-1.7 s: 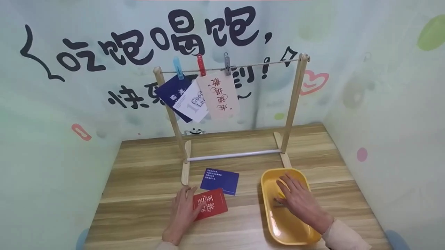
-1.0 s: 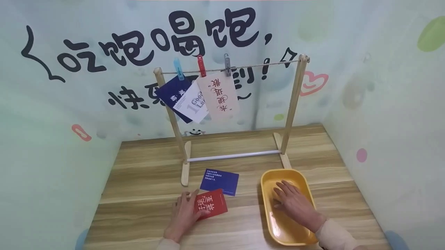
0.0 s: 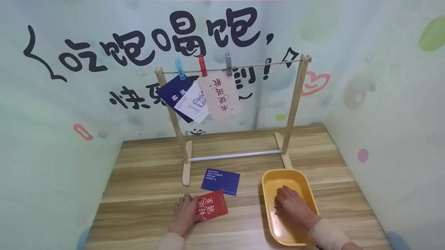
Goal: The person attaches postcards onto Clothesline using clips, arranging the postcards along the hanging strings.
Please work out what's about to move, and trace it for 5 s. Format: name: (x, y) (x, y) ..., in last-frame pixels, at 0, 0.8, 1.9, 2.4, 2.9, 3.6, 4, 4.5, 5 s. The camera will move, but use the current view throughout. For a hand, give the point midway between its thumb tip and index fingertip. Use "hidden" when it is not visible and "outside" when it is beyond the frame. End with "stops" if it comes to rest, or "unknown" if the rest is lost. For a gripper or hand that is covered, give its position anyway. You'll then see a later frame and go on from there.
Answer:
red postcard: (209, 206) (206, 211) (204, 210) (205, 211) (209, 212) (212, 202) (210, 196) (210, 188) (211, 181)
gray clothespin: (278, 206) (278, 205) (276, 203) (277, 198) (278, 199) (278, 197) (282, 194) (281, 188) (280, 183)
left hand: (202, 203) (199, 208) (199, 207) (200, 207) (202, 204) (205, 200) (205, 196) (205, 188) (206, 181)
right hand: (276, 198) (276, 200) (273, 198) (271, 192) (274, 197) (274, 193) (277, 184) (278, 183) (277, 177)

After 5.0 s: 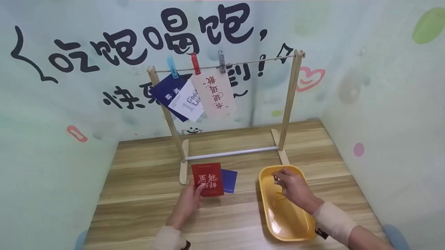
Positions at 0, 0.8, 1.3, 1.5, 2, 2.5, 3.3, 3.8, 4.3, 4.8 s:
red postcard: (208, 179) (216, 167) (219, 156) (224, 151) (226, 140) (229, 126) (233, 105) (235, 95) (236, 90) (235, 91)
gray clothespin: (277, 179) (280, 153) (278, 144) (274, 139) (273, 129) (272, 112) (265, 89) (262, 72) (256, 61) (248, 57)
left hand: (203, 180) (209, 167) (213, 156) (218, 151) (219, 140) (222, 125) (226, 102) (229, 96) (230, 91) (230, 90)
right hand: (274, 173) (276, 149) (276, 138) (274, 132) (271, 120) (269, 103) (262, 78) (257, 61) (253, 46) (245, 43)

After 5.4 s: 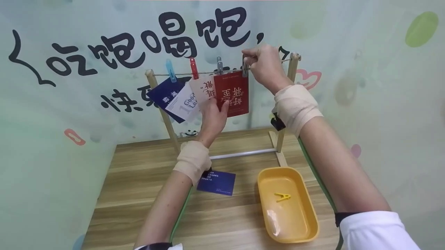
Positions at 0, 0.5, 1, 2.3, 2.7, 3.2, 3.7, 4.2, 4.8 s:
left hand: (225, 94) (225, 103) (222, 107) (222, 126) (224, 140) (222, 159) (226, 167) (232, 175) (231, 180)
right hand: (243, 51) (241, 49) (244, 49) (249, 82) (251, 103) (256, 126) (262, 150) (264, 172) (269, 181)

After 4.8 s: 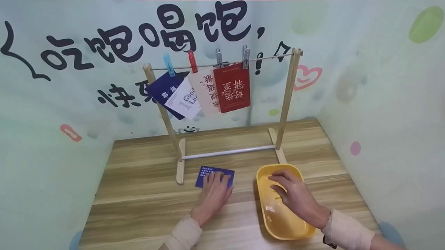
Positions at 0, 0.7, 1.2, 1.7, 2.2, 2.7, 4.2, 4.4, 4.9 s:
blue postcard with small white text: (215, 178) (215, 178) (215, 178) (215, 178) (215, 179) (215, 179) (212, 187) (210, 190) (209, 191)
left hand: (230, 176) (222, 179) (221, 180) (220, 177) (219, 175) (221, 177) (216, 180) (213, 181) (211, 183)
right hand: (269, 177) (270, 184) (274, 185) (277, 186) (277, 188) (277, 187) (279, 192) stops

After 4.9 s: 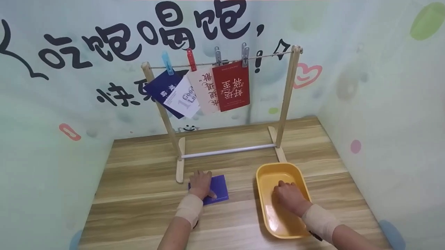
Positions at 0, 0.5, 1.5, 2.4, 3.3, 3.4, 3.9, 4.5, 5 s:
blue postcard with small white text: (209, 190) (213, 196) (226, 194) (238, 187) (240, 170) (240, 169) (244, 163) (245, 152) (246, 139)
yellow clothespin: hidden hidden (275, 187) (274, 178) (278, 166) (279, 163) (281, 156) (282, 143) (283, 130)
left hand: (211, 182) (210, 181) (218, 183) (230, 176) (231, 162) (231, 161) (234, 154) (235, 144) (235, 131)
right hand: (279, 190) (277, 193) (274, 185) (271, 177) (276, 162) (277, 158) (279, 147) (281, 135) (283, 121)

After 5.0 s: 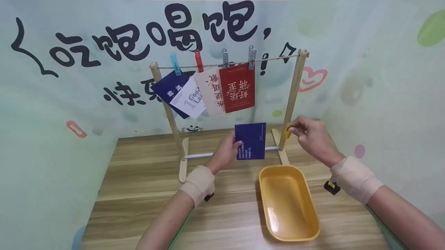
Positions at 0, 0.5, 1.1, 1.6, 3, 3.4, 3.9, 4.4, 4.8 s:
blue postcard with small white text: (250, 141) (254, 132) (258, 115) (262, 105) (262, 87) (262, 90) (262, 91) (268, 84) (268, 84)
yellow clothespin: (288, 133) (289, 125) (291, 106) (288, 81) (279, 54) (277, 60) (278, 58) stops
left hand: (239, 132) (243, 125) (247, 108) (251, 95) (251, 80) (251, 85) (251, 90) (244, 94) (238, 98)
right hand: (288, 123) (290, 114) (293, 96) (288, 71) (279, 41) (277, 47) (276, 44) (278, 45) (283, 55)

